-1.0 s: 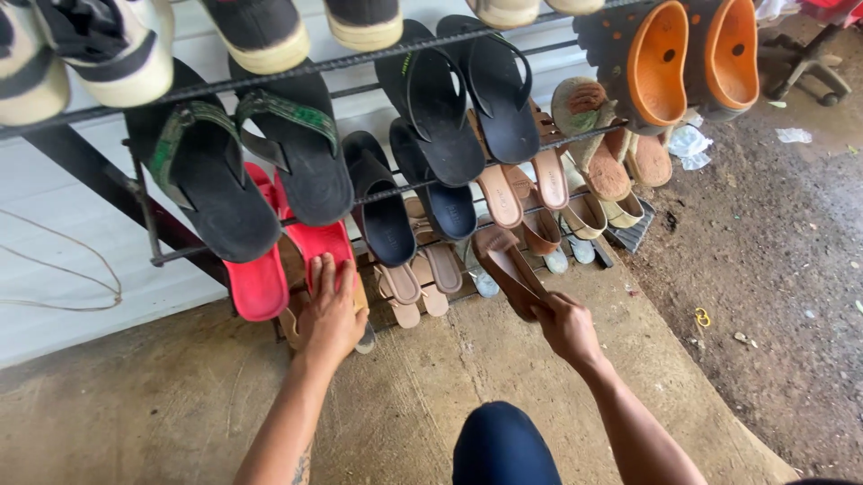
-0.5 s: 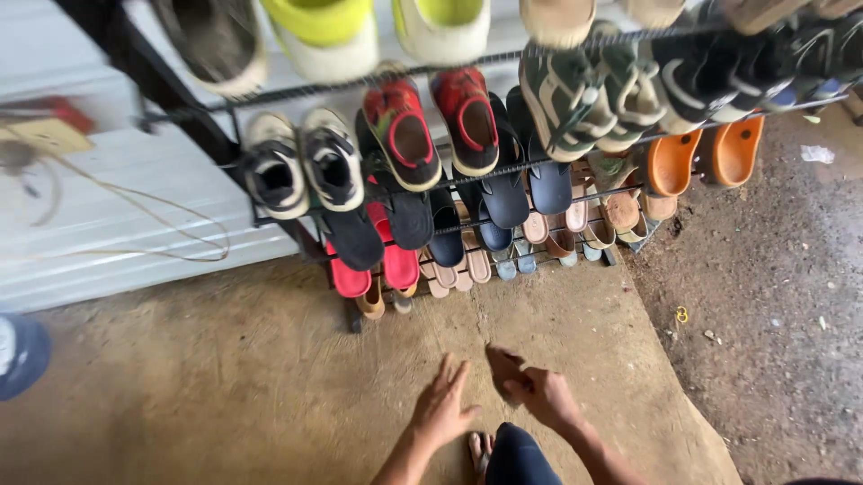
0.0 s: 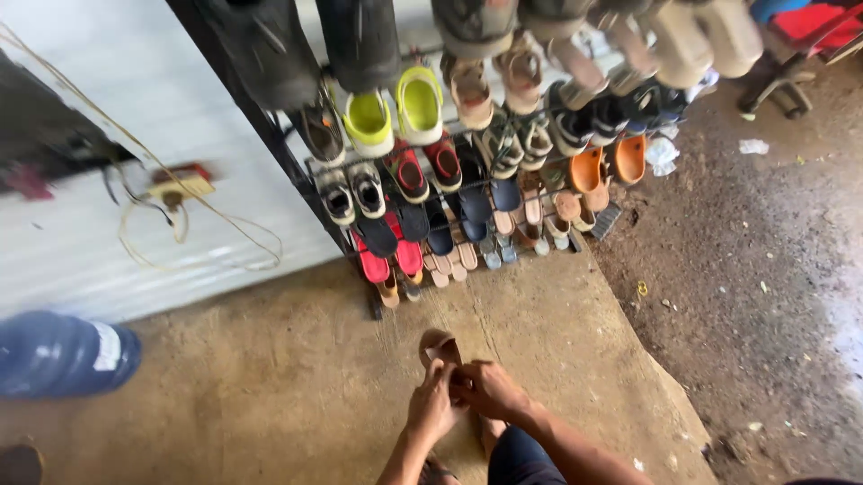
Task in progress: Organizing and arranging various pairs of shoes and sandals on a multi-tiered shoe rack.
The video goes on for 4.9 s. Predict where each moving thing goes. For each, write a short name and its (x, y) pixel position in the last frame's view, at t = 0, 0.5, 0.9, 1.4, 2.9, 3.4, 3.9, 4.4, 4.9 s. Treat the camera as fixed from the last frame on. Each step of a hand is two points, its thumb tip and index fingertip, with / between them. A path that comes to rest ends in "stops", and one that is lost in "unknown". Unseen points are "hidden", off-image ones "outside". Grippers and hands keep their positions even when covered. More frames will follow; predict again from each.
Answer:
brown flat shoe: (440, 358) (464, 350) (545, 341) (606, 338) (496, 262) (484, 250) (478, 249) (479, 250) (484, 253)
left hand: (465, 399)/(448, 362) (478, 399)/(463, 368) (549, 392)/(536, 361) (613, 394)/(596, 367) (502, 287)/(497, 284) (491, 268)/(482, 267) (487, 269)/(479, 264) (490, 269)/(482, 264) (477, 268)/(471, 268)
right hand: (455, 389)/(454, 382) (476, 399)/(465, 387) (566, 386)/(555, 373) (631, 376)/(619, 367) (515, 290)/(511, 277) (517, 282)/(513, 269) (518, 268)/(525, 247) (518, 259)/(519, 250) (512, 262)/(519, 241)

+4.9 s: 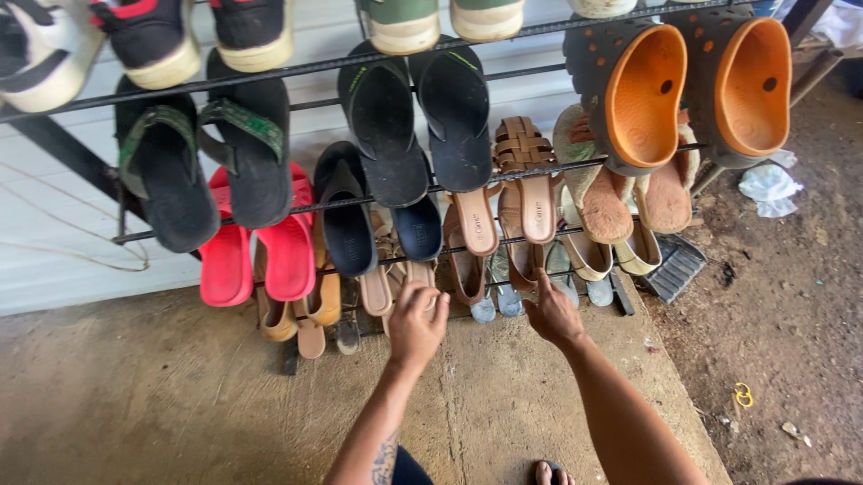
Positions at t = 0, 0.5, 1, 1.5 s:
pink slide sandal: (225, 253) (229, 247) (236, 244) (224, 304)
left hand: (448, 297)/(438, 296) (288, 268)/(256, 265) (262, 277)/(212, 261) (262, 359)/(212, 348)
right hand: (523, 300)/(541, 265) (498, 297)/(504, 297) (425, 330)/(432, 329) (296, 324)/(303, 269)

